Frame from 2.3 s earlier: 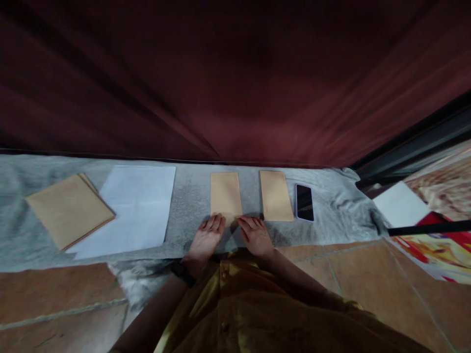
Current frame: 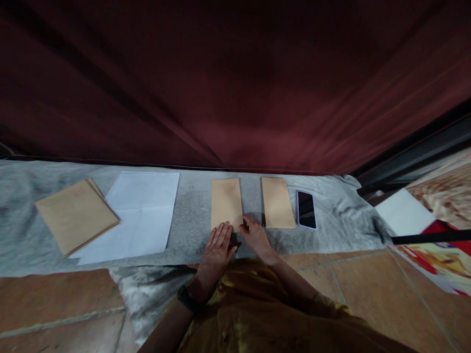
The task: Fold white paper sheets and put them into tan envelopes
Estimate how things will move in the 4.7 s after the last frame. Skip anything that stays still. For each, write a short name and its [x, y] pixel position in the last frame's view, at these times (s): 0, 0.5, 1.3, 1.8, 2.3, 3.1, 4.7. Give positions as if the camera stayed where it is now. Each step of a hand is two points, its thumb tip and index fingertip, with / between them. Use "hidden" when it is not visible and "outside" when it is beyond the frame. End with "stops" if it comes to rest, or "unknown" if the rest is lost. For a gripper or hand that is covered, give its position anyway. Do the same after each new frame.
tan envelope: [227, 204] [227, 204] [227, 206] [226, 205] [226, 206] [225, 208] [237, 195]
left hand: [234, 244]/[233, 227] [231, 248]/[229, 229] [224, 249]/[217, 228] [229, 247]/[229, 230] [230, 247]/[226, 229] [227, 249]/[217, 230] [234, 217]/[233, 216]
right hand: [242, 226]/[241, 218] [233, 247]/[229, 232] [240, 247]/[239, 230] [234, 244]/[230, 230] [237, 244]/[234, 230] [241, 246]/[239, 229] [257, 221]/[252, 214]

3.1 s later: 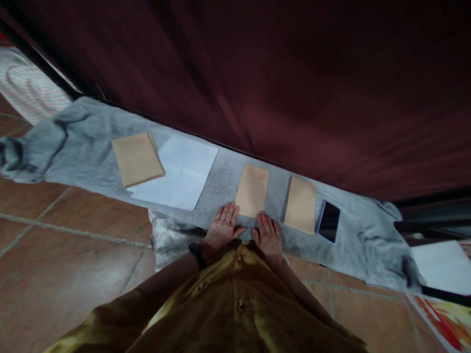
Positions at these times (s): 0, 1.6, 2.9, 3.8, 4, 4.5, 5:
tan envelope: [252, 191] [266, 183] [304, 203] [303, 203] [304, 203] [302, 204] [301, 206]
left hand: [243, 228]/[238, 208] [261, 201]/[257, 201] [291, 215]/[287, 212] [286, 222]/[291, 216] [285, 223]/[290, 212] [284, 222]/[290, 213] [275, 218]/[280, 209]
right hand: [256, 230]/[258, 215] [281, 213]/[276, 204] [309, 223]/[300, 230] unknown

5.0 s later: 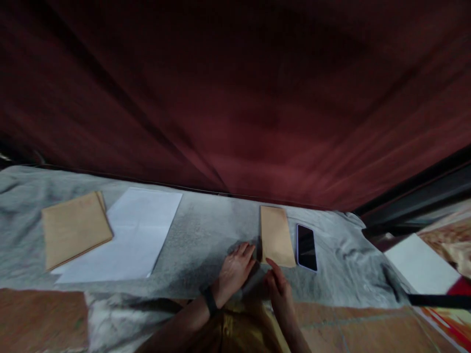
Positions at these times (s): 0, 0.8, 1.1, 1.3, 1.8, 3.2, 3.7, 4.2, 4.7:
tan envelope: hidden [76, 226] [77, 225] [79, 224] [83, 221] [217, 236] [217, 237] [222, 238] [261, 213]
white paper sheet: [134, 232] [134, 232] [134, 232] [134, 232] [134, 232] [139, 231] [139, 232] [139, 229] [200, 246]
left hand: [251, 261]/[255, 248] [80, 243]/[58, 254] unknown
right hand: [268, 273]/[266, 261] [246, 283]/[241, 267] [247, 282]/[242, 266] [247, 282]/[242, 266] [248, 283]/[241, 266] [231, 251]/[233, 250] [232, 251]/[233, 252] [239, 249]/[240, 247] [265, 238]/[266, 234]

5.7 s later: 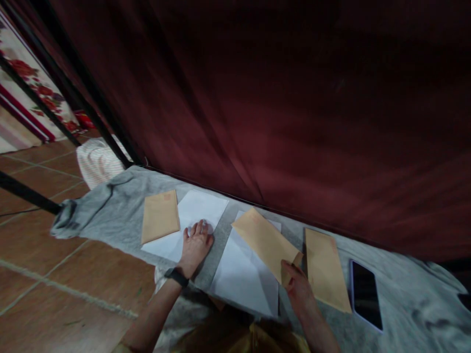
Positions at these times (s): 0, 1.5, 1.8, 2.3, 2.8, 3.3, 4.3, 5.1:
white paper sheet: [247, 268] [248, 254] [250, 255] [257, 249] [261, 247] [260, 249] [260, 253] [261, 253]
left hand: [208, 237]/[209, 226] [198, 251]/[195, 251] [225, 263]/[220, 251] [235, 258]/[232, 245] [251, 255]/[253, 242] [256, 259]/[251, 240] [265, 232]/[266, 221] [259, 275]/[262, 255]

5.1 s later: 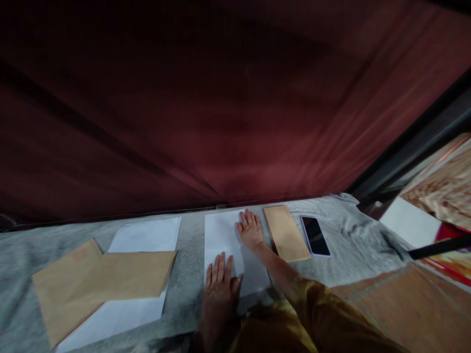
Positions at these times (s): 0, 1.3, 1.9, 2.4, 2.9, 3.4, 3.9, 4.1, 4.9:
white paper sheet: [234, 253] [234, 250] [234, 249] [232, 252] [233, 252] [234, 268] [234, 263] [234, 260] [234, 250]
left hand: [236, 278]/[233, 257] [231, 301]/[225, 275] [230, 314]/[229, 287] [228, 295]/[246, 280] [227, 300]/[240, 281] [232, 335]/[232, 296] [209, 289]/[210, 268] [207, 283]/[212, 276] [209, 269]/[206, 276]
right hand: [239, 223]/[242, 212] [258, 285]/[256, 262] [265, 297]/[260, 273] [264, 301]/[261, 272] [268, 291]/[259, 273] [271, 294]/[253, 289] [265, 285]/[255, 285] [265, 281]/[255, 282] [261, 258]/[259, 257]

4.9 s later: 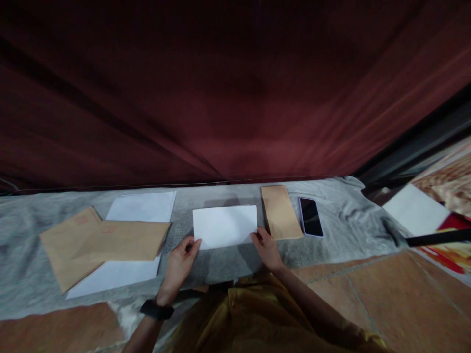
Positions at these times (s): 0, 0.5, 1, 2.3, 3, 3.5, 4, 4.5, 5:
left hand: [199, 242]/[197, 248] [200, 237]/[200, 241] [200, 238]/[200, 241] [222, 248]/[223, 232] [222, 247]/[223, 232] [226, 233]/[226, 220] [226, 227]/[222, 213] [221, 229]/[216, 214] [221, 229]/[215, 213]
right hand: [252, 235]/[250, 234] [249, 231]/[251, 216] [248, 232]/[247, 220] [225, 239]/[225, 224] [225, 238]/[225, 223] [226, 238]/[226, 224] [235, 235]/[238, 221] [226, 223]/[228, 211] [238, 223]/[244, 210]

